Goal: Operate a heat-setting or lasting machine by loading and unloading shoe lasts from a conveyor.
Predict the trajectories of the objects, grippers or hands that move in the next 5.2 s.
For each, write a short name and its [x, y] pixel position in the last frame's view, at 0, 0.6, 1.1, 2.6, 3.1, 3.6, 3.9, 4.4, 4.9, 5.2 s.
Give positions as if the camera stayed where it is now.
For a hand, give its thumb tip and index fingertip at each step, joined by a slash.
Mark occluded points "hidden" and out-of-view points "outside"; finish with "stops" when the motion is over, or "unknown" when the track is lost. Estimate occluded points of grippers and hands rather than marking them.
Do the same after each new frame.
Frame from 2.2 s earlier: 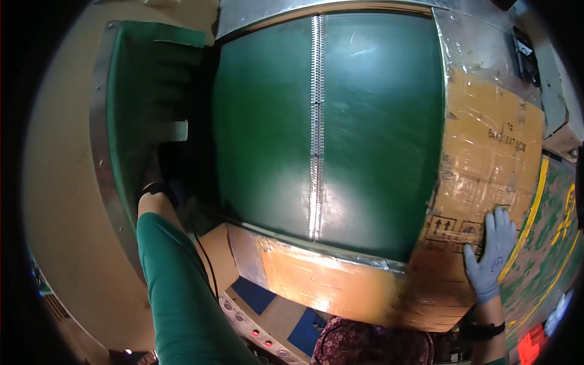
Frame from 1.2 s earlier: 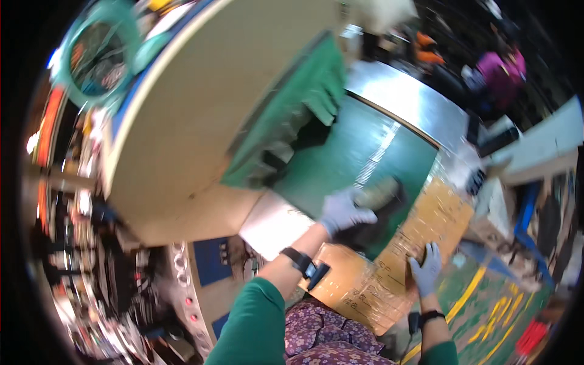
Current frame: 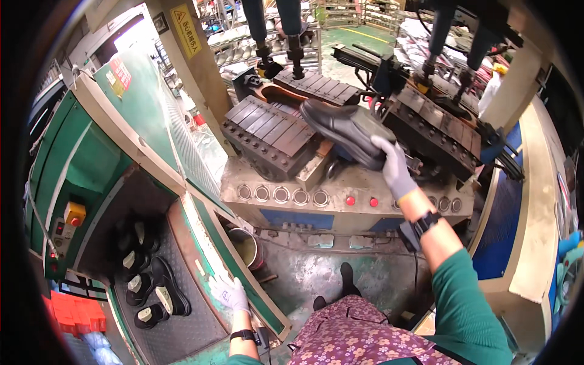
black shoe on a last: [347, 130] [309, 97] [299, 97] [297, 89] stops
black shoe on a last: hidden hidden [439, 116] [439, 116] [439, 116] [439, 116] [432, 117] [426, 121] [438, 106] [443, 103]
left hand: [235, 281]/[216, 273] [238, 288]/[217, 282] [239, 291]/[217, 283] [239, 284]/[216, 277] [232, 284]/[212, 276] [230, 275]/[216, 271] [304, 265]/[292, 260] [345, 307]/[339, 310] [389, 226]/[374, 212] [456, 137]/[415, 116]
right hand: [375, 141]/[377, 133] [316, 95]/[322, 96] [304, 99]/[307, 96] [400, 272]/[403, 278] [398, 278]/[398, 287] [463, 165]/[465, 161] [445, 130]/[450, 116] [437, 130]/[436, 120] [456, 119]/[454, 99] [468, 133]/[460, 114]

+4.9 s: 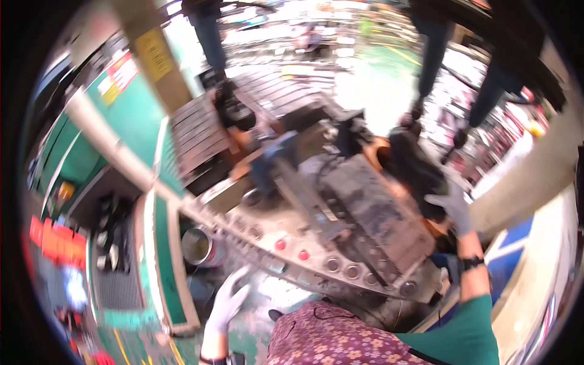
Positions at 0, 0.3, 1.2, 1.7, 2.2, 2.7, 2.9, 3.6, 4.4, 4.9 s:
black shoe on a last: [415, 172] [392, 178] [111, 273] [112, 264] stops
black shoe on a last: hidden hidden hidden hidden hidden hidden hidden hidden outside [339, 356]
left hand: [252, 289]/[248, 270] [289, 258]/[294, 197] [104, 275]/[108, 269] [105, 266]/[106, 274] [243, 341]/[251, 342] outside outside outside outside [231, 315]/[244, 297]
right hand: [430, 197]/[442, 169] [400, 238]/[412, 201] [211, 325]/[219, 309] [244, 351]/[256, 343] outside outside outside outside outside outside/[364, 346]

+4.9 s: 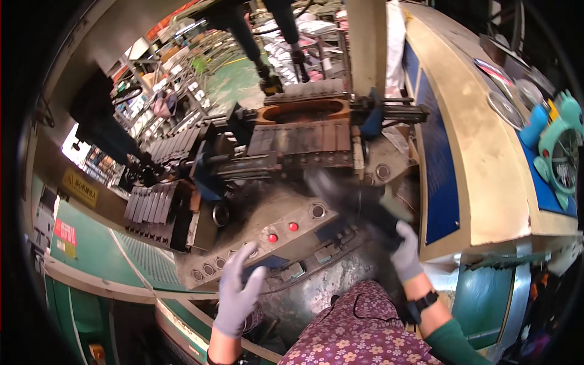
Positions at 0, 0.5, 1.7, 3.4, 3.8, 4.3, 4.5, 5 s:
black shoe on a last: hidden [175, 187] [175, 187] [175, 187] [183, 192] [181, 191] [183, 187] [156, 208]
black shoe on a last: [356, 205] [310, 102] [300, 112] [262, 116] hidden hidden hidden hidden
left hand: [267, 273]/[258, 248] [286, 306]/[279, 299] [299, 324]/[295, 321] [210, 330]/[191, 336] [216, 332]/[194, 339] [219, 332]/[198, 340] [218, 331]/[199, 340] [206, 325]/[192, 336]
right hand: [401, 224]/[384, 211] [322, 103]/[328, 98] [320, 121]/[319, 104] [206, 226]/[210, 226] [190, 195]/[191, 179] [189, 195]/[190, 185] [189, 194]/[189, 179] [173, 215]/[160, 196]

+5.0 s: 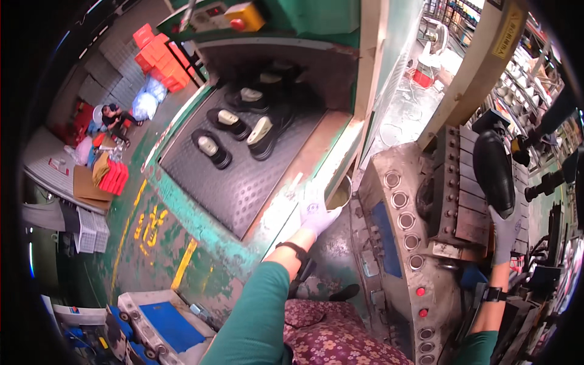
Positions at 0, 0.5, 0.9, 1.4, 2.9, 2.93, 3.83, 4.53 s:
black shoe on a last: [494, 172] [227, 191] [194, 170] [196, 161] stops
left hand: [336, 209]/[316, 183] [217, 180]/[236, 175] [179, 160]/[191, 158] [190, 147]/[190, 154] outside outside outside outside
right hand: [487, 207]/[507, 187] [232, 228]/[247, 188] [243, 261]/[256, 238] [281, 340]/[296, 339] outside outside outside outside

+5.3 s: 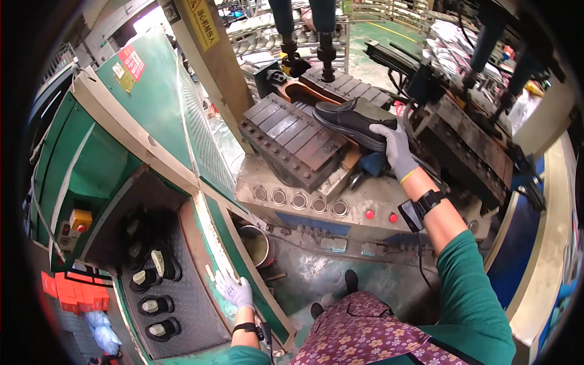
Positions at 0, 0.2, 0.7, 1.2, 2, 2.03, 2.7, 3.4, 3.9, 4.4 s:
black shoe on a last: [356, 122] [342, 113] [324, 103] [322, 107] [315, 112] [320, 108] [317, 109] [317, 109] [323, 92] [323, 92]
right hand: [373, 127]/[378, 119] [355, 112]/[360, 108] [333, 103]/[338, 101] [331, 117]/[332, 108] [331, 130]/[337, 117] [332, 129]/[338, 116] [330, 125]/[333, 115] [332, 128]/[337, 117] [368, 128]/[364, 120] [401, 294]/[399, 295]

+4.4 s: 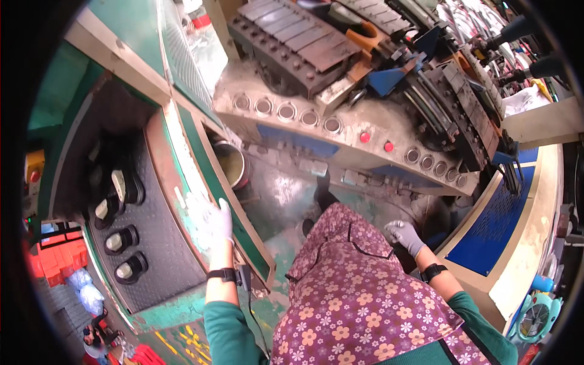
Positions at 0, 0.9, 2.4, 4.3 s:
black shoe on a last: [477, 94] [477, 94] [474, 86] [146, 245]
left hand: [220, 204]/[194, 192] [225, 199]/[200, 188] [333, 253]/[327, 248] [143, 227]/[142, 227]
right hand: [387, 231]/[385, 231] [428, 219]/[421, 221] [474, 103]/[477, 89] [371, 284]/[382, 268]

